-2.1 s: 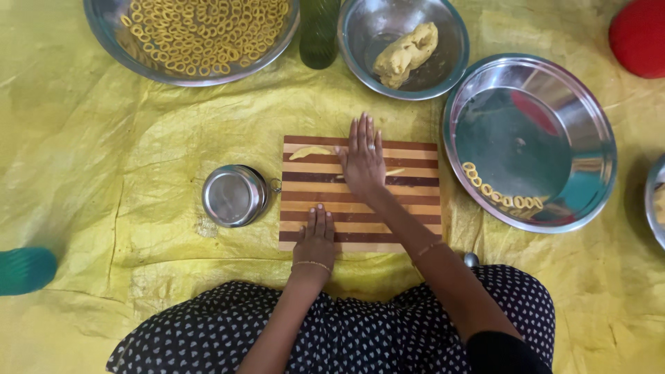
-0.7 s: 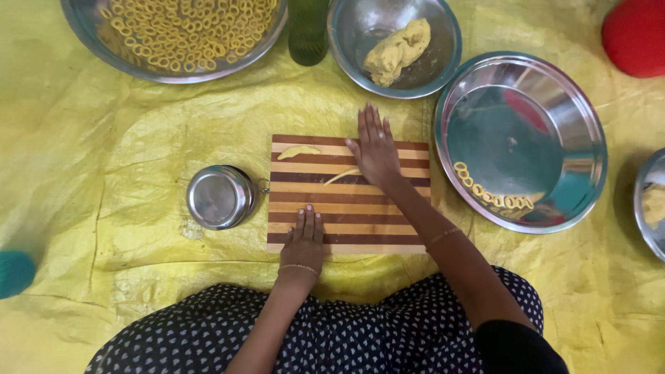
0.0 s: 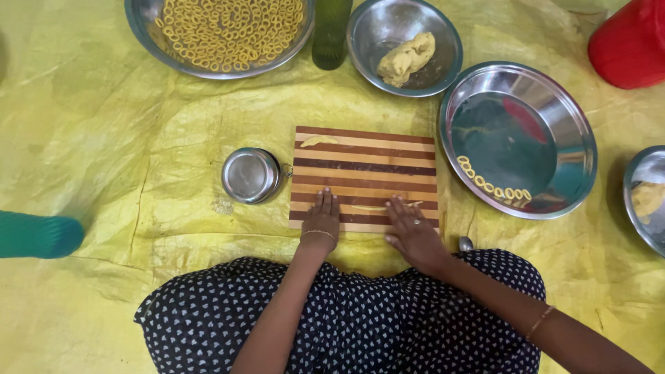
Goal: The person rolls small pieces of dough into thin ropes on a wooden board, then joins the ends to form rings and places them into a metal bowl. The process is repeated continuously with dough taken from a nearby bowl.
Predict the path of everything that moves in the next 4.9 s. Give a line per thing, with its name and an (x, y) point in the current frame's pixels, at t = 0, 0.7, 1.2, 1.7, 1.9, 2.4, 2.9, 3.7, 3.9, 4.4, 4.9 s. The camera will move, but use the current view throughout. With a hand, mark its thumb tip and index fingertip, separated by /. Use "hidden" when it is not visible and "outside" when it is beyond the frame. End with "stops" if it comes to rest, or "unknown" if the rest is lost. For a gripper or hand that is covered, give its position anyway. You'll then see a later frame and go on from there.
thin yellow dough rope: (387, 206) (377, 151) (379, 172) (379, 193) (378, 175) (377, 182) (373, 206) (375, 171) (372, 190) (376, 197) (375, 173)
left hand: (329, 222)/(333, 193) (332, 227)/(332, 194) (332, 224)/(333, 195) (333, 225)/(335, 195) (332, 227)/(335, 193) (335, 221)/(335, 193) (330, 222)/(334, 196) (330, 222)/(333, 194) (331, 221)/(334, 193) (314, 211)/(310, 179) (323, 211)/(319, 182)
right hand: (385, 235)/(390, 201) (351, 112)/(367, 90) (351, 154)/(366, 129) (342, 171)/(359, 144) (344, 135)/(362, 112) (339, 149)/(357, 125) (373, 196)/(390, 172) (372, 131)/(391, 111) (368, 169)/(385, 146) (338, 179)/(354, 153) (347, 127)/(365, 106)

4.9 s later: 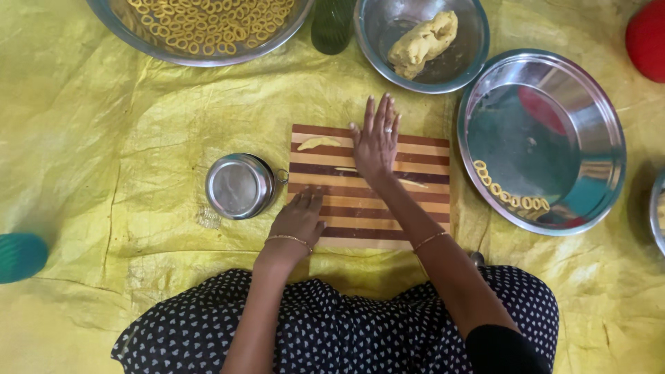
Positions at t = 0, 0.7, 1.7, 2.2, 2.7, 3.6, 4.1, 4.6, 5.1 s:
thin yellow dough rope: (381, 177) (375, 208) (373, 199) (376, 220) (380, 171) (379, 216) (383, 183) (378, 228) (378, 197)
right hand: (352, 123)/(372, 97) (382, 193)/(404, 168) (375, 173)/(396, 145) (332, 211)/(351, 177) (351, 113)/(374, 87) (384, 205)/(404, 176) (389, 132)/(410, 101) (385, 221)/(401, 185) (369, 153)/(390, 124)

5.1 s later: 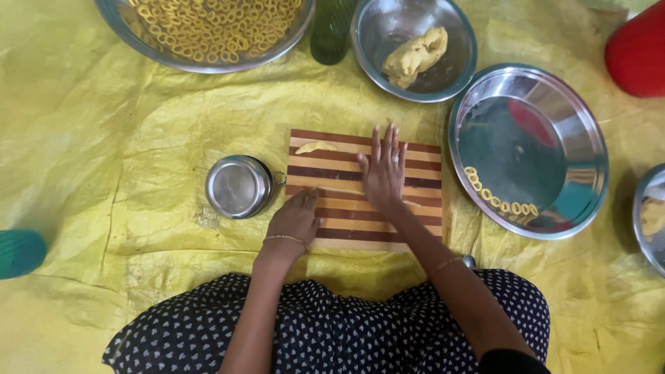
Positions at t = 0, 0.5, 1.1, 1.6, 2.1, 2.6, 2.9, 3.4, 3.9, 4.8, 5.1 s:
thin yellow dough rope: (368, 195) (369, 208) (369, 210) (366, 224) (367, 220) (375, 231) (375, 231) (389, 257) (379, 223) (360, 208) (383, 204)
left hand: (320, 218)/(314, 189) (323, 218)/(316, 189) (323, 215)/(316, 187) (322, 215)/(317, 187) (317, 222)/(318, 200) (317, 255)/(319, 233) (325, 289)/(326, 271) (352, 311)/(353, 292) (340, 264)/(341, 250) (315, 212)/(316, 195) (359, 213)/(360, 201)
right hand: (359, 153)/(379, 127) (351, 181)/(368, 150) (330, 167)/(349, 137) (321, 195)/(337, 163) (378, 187)/(399, 163) (495, 256)/(475, 240) (508, 283)/(486, 265) (581, 369)/(544, 332) (467, 267)/(449, 254) (359, 222)/(359, 219) (401, 222)/(396, 219)

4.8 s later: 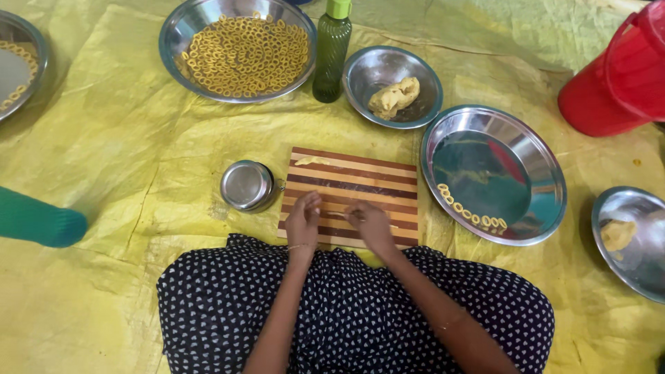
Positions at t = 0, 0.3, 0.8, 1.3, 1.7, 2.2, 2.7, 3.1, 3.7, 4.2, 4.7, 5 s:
thin yellow dough rope: (351, 217) (372, 215) (368, 213) (371, 211) (367, 213) (365, 216) (364, 218) stops
left hand: (311, 202)/(313, 190) (347, 209)/(349, 202) (353, 220)/(356, 217) (356, 226)/(355, 222) (353, 220)/(351, 217) (352, 217)/(352, 214) (355, 217)/(355, 211) (357, 219)/(359, 212) (355, 218)/(354, 213) (352, 214)/(353, 212) (350, 218)/(351, 215) (352, 221)/(351, 216)
right hand: (347, 216)/(348, 215) (380, 213)/(377, 214) (374, 216)/(374, 212) (375, 216)/(375, 213) (369, 219)/(370, 213) (367, 218)/(369, 209) (363, 219)/(367, 210) (367, 218)/(370, 211) (369, 215)/(371, 210) (367, 216)/(365, 206) (365, 221)/(362, 210) (363, 221)/(361, 212)

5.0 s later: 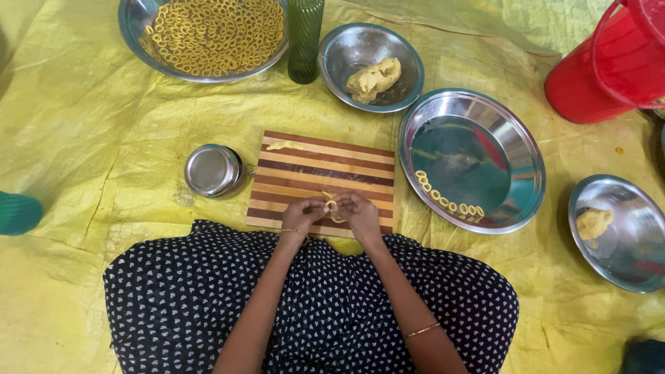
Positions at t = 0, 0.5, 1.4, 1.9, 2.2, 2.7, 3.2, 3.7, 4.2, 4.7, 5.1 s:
thin yellow dough rope: (334, 212) (332, 211) (330, 208) (331, 201) (348, 198) (348, 198) (348, 198) (348, 198) (348, 198) (337, 201) (334, 203)
small yellow dough ring: (331, 206) (329, 206) (329, 208) (327, 206) (328, 205) (423, 152) (416, 161) stops
left hand: (326, 211)/(326, 206) (325, 209)/(323, 204) (324, 211)/(325, 206) (323, 210)/(322, 206) (322, 207)/(321, 204) (308, 200)/(308, 195) (308, 199)/(308, 192) (307, 200)/(308, 192) (306, 200)/(307, 192) (310, 198)/(310, 192) (314, 200)/(314, 191)
right hand: (336, 211)/(334, 201) (333, 213)/(331, 203) (333, 211)/(333, 201) (332, 213)/(331, 200) (335, 209)/(334, 199) (430, 153)/(426, 149) (422, 163)/(421, 158) (425, 164)/(420, 161) (430, 155)/(428, 150) (335, 210)/(344, 205) (335, 205)/(340, 205)

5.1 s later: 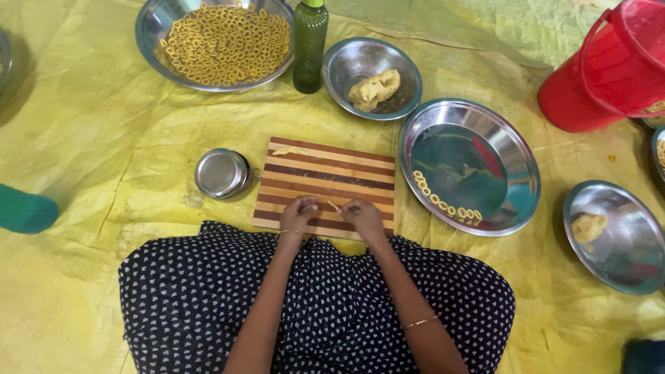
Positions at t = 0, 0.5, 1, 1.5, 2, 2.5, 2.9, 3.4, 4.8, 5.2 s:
left hand: (317, 207)/(317, 199) (332, 214)/(334, 211) (327, 208)/(329, 205) (326, 206)/(327, 203) (329, 211)/(329, 205) (327, 210)/(328, 203) (327, 212)/(328, 205) (320, 208)/(321, 205) (314, 201)/(315, 198) (313, 199)/(315, 198)
right hand: (337, 212)/(342, 213) (346, 204)/(342, 206) (348, 204)/(346, 200) (337, 214)/(337, 203) (336, 215)/(339, 201) (338, 215)/(340, 200) (338, 214)/(340, 201) (340, 213)/(339, 200) (339, 217)/(332, 210) (338, 217)/(332, 209)

